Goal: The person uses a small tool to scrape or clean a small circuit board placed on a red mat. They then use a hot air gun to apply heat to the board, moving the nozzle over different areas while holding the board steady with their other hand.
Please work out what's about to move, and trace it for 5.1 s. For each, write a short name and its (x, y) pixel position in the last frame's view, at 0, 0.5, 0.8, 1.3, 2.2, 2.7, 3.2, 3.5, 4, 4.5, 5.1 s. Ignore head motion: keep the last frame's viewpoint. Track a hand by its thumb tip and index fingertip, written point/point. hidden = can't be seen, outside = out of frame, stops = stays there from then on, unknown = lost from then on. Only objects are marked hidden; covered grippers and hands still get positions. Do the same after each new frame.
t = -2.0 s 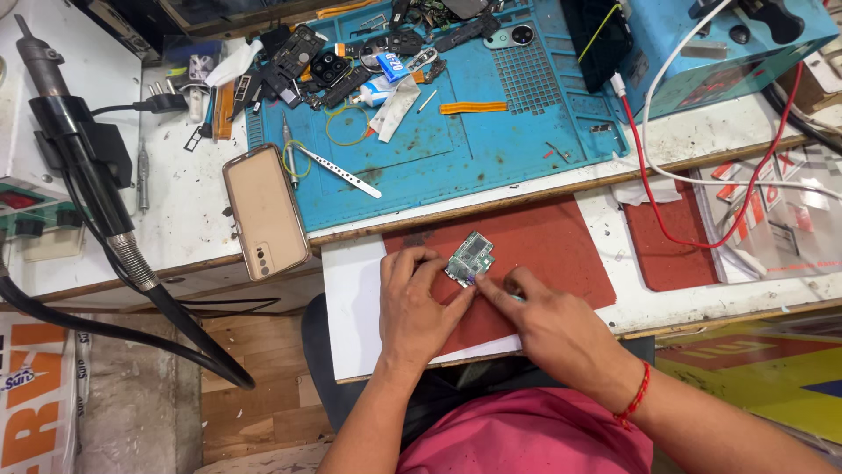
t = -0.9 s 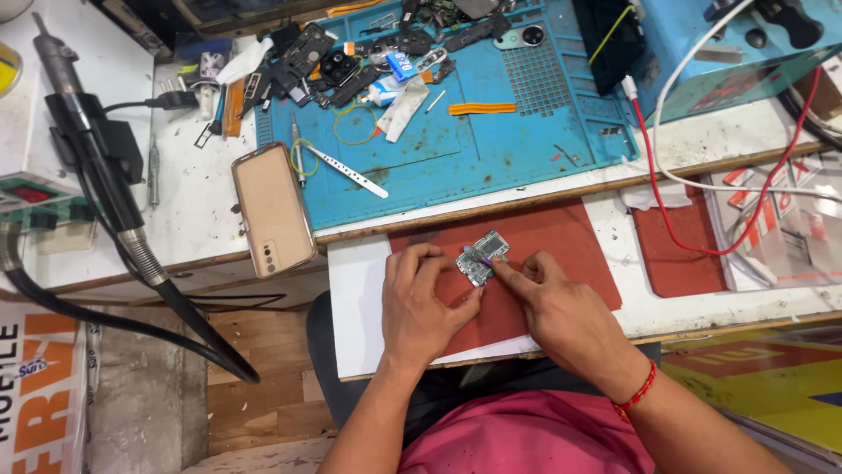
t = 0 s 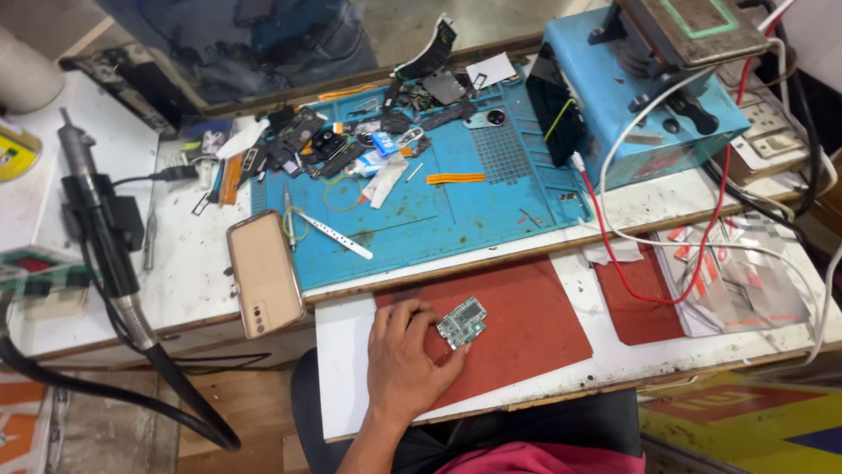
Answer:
small green circuit board: (462, 323) (435, 319) (427, 320) (419, 317) (420, 324) (409, 326) (412, 329) (410, 326) (409, 327) (416, 324) (417, 321)
purple toothbrush: (484, 304) (472, 301) (456, 325) (478, 316) (469, 337) (467, 328) (469, 298) (476, 298) (466, 306) (458, 327) (469, 313)
left hand: (463, 349)/(437, 324) (458, 343)/(432, 315) (453, 342)/(433, 320) (453, 343)/(429, 322) (457, 351)/(423, 305) (458, 343)/(431, 313) stops
right hand: (627, 294)/(627, 244) (512, 346)/(484, 311) (505, 351)/(464, 315) (523, 355)/(485, 315) (522, 366)/(483, 321) (514, 357)/(472, 322) (510, 341)/(473, 308) (514, 340)/(482, 306) (499, 344)/(468, 310) (498, 351)/(466, 316) (509, 356)/(471, 319)

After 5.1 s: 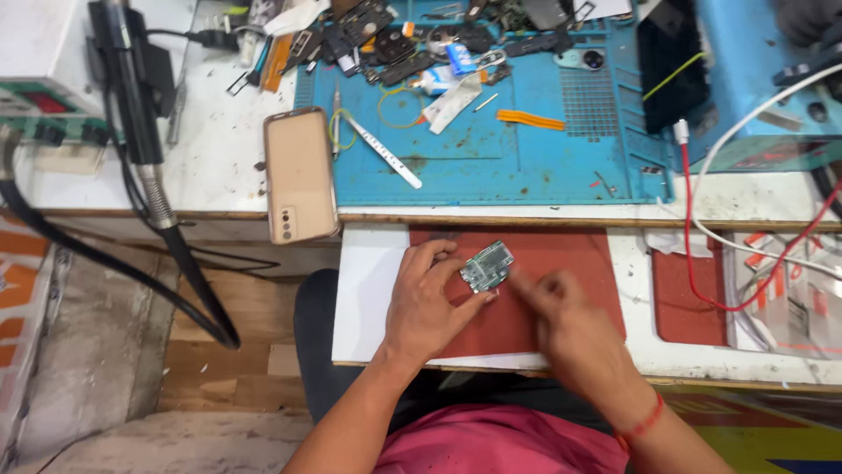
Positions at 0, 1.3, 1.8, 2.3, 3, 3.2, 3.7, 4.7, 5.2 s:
small green circuit board: (487, 267) (477, 268) (466, 288) (458, 280) (458, 280) (458, 280) (465, 279) (498, 260) (499, 278)
purple toothbrush: (507, 270) (483, 266) (505, 276) (479, 287) (471, 292) (482, 269) (495, 282) (524, 252) (498, 285)
left hand: (488, 300)/(465, 266) (483, 299)/(464, 260) (489, 299)/(465, 269) (476, 361)/(463, 350) (467, 321)/(439, 275) (468, 330)/(439, 269) (471, 306)/(446, 279) (495, 292)/(472, 248) (494, 297)/(469, 264)
right hand: (540, 321)/(508, 277) (528, 308)/(496, 272) (541, 317)/(514, 277) (526, 330)/(493, 284) (511, 335)/(477, 293) (516, 316)/(486, 275) (534, 327)/(502, 281) (547, 293)/(525, 259) (551, 321)/(516, 278)

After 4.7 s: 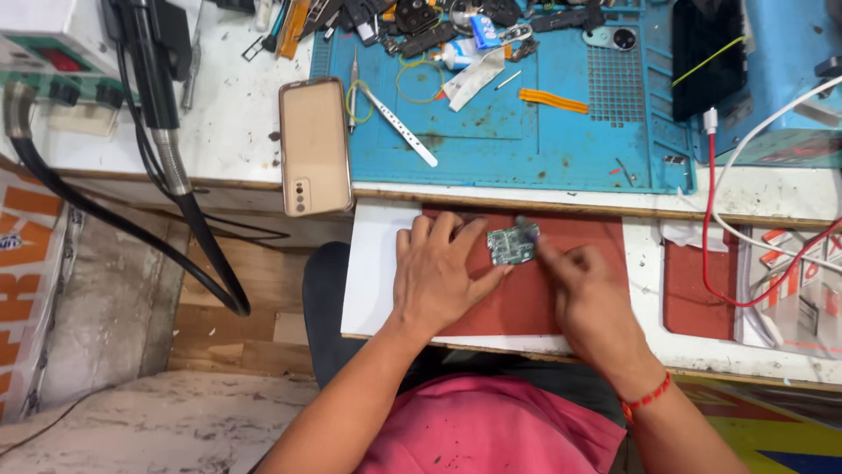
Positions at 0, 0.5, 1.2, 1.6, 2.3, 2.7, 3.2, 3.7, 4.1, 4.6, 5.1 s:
small green circuit board: (512, 244) (511, 261) (504, 273) (507, 271) (502, 266) (507, 259) (502, 263) (502, 263) (497, 267) (501, 266) (501, 260)
purple toothbrush: (535, 237) (507, 269) (529, 250) (523, 255) (521, 257) (503, 277) (526, 257) (537, 250) (520, 256) stops
left hand: (504, 276)/(483, 230) (503, 280)/(479, 246) (499, 286)/(474, 254) (499, 295)/(477, 259) (495, 291)/(471, 258) (494, 290)/(471, 259) (497, 291)/(473, 258) (497, 291)/(472, 260) (497, 291)/(473, 253) (496, 292)/(479, 250) (497, 291)/(479, 248)
right hand: (556, 280)/(536, 244) (558, 308)/(525, 263) (551, 297)/(529, 260) (555, 304)/(526, 266) (549, 307)/(523, 267) (541, 316)/(514, 274) (554, 315)/(530, 272) (564, 301)/(545, 257) (545, 309)/(520, 268) (552, 308)/(522, 268) (545, 297)/(519, 258)

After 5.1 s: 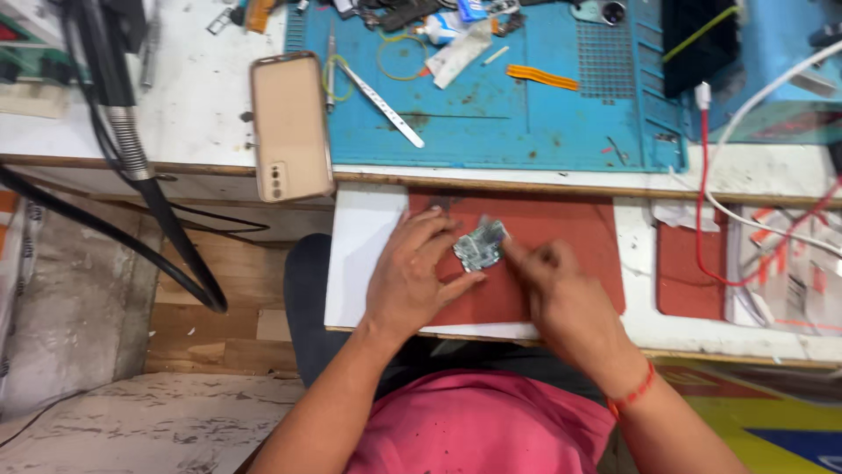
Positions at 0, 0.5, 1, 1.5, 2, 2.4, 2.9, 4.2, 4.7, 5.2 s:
purple toothbrush: (500, 237) (489, 256) (495, 275) (482, 254) (496, 252) (496, 251) (486, 255) (510, 256) (487, 269) (489, 274)
left hand: (479, 277)/(460, 233) (477, 277)/(458, 236) (480, 275)/(452, 217) (479, 277)/(456, 223) (479, 269)/(461, 228) (484, 261)/(467, 222) (483, 270)/(460, 233) (481, 280)/(458, 246) (478, 279)/(456, 246) (478, 285)/(458, 237)
right hand: (528, 282)/(502, 243) (527, 286)/(501, 245) (534, 307)/(502, 269) (532, 293)/(495, 248) (534, 291)/(503, 249) (540, 284)/(511, 241) (542, 292)/(500, 253) (553, 302)/(522, 254) (542, 302)/(503, 263) (540, 316)/(497, 267)

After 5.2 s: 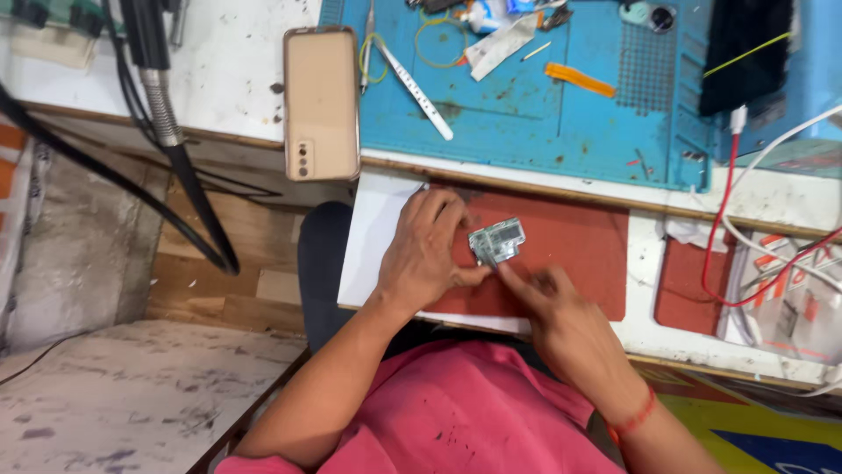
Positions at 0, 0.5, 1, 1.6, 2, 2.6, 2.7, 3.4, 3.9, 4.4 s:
small green circuit board: (496, 241) (500, 238) (497, 231) (502, 232) (494, 236) (500, 223) (496, 230) (493, 237) (507, 234) (504, 237)
purple toothbrush: (493, 262) (497, 257) (505, 246) (486, 236) (516, 223) (490, 239) (523, 217) (507, 217) (506, 251) (512, 259)
left hand: (482, 273)/(468, 223) (486, 262)/(473, 220) (480, 261)/(473, 219) (482, 262)/(472, 225) (481, 261)/(469, 226) (482, 250)/(468, 217) (483, 255)/(467, 221) (482, 260)/(463, 226) stops
right hand: (539, 308)/(503, 257) (538, 299)/(510, 252) (535, 290)/(508, 243) (530, 285)/(502, 237) (543, 281)/(523, 233) (522, 287)/(499, 239) (532, 277)/(519, 231) (538, 274)/(513, 229) (564, 267)/(522, 231) (560, 298)/(514, 256)

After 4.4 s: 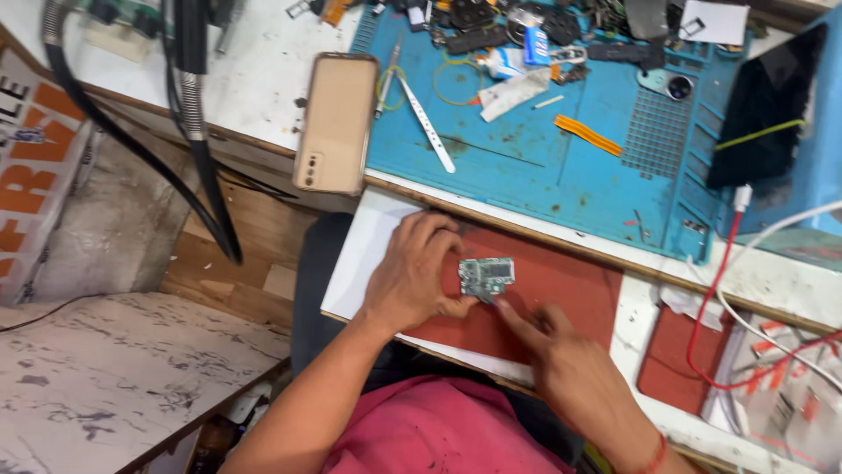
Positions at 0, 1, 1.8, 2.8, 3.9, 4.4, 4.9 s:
purple toothbrush: (495, 299) (501, 283) (505, 261) (502, 280) (611, 334) stops
black hot air gun: hidden hidden hidden hidden (326, 178) (449, 313) (374, 274)
left hand: (470, 299)/(461, 252) (461, 269)/(463, 250) (470, 295)/(455, 256) (473, 297)/(457, 260) (342, 202)/(325, 172) (419, 347)/(396, 334) (390, 254)/(405, 256)
right hand: (538, 346)/(498, 296) (530, 336)/(512, 285) (528, 321)/(517, 270) (525, 322)/(513, 279) (521, 342)/(579, 315) (450, 319)/(472, 287) (523, 285)/(526, 251)

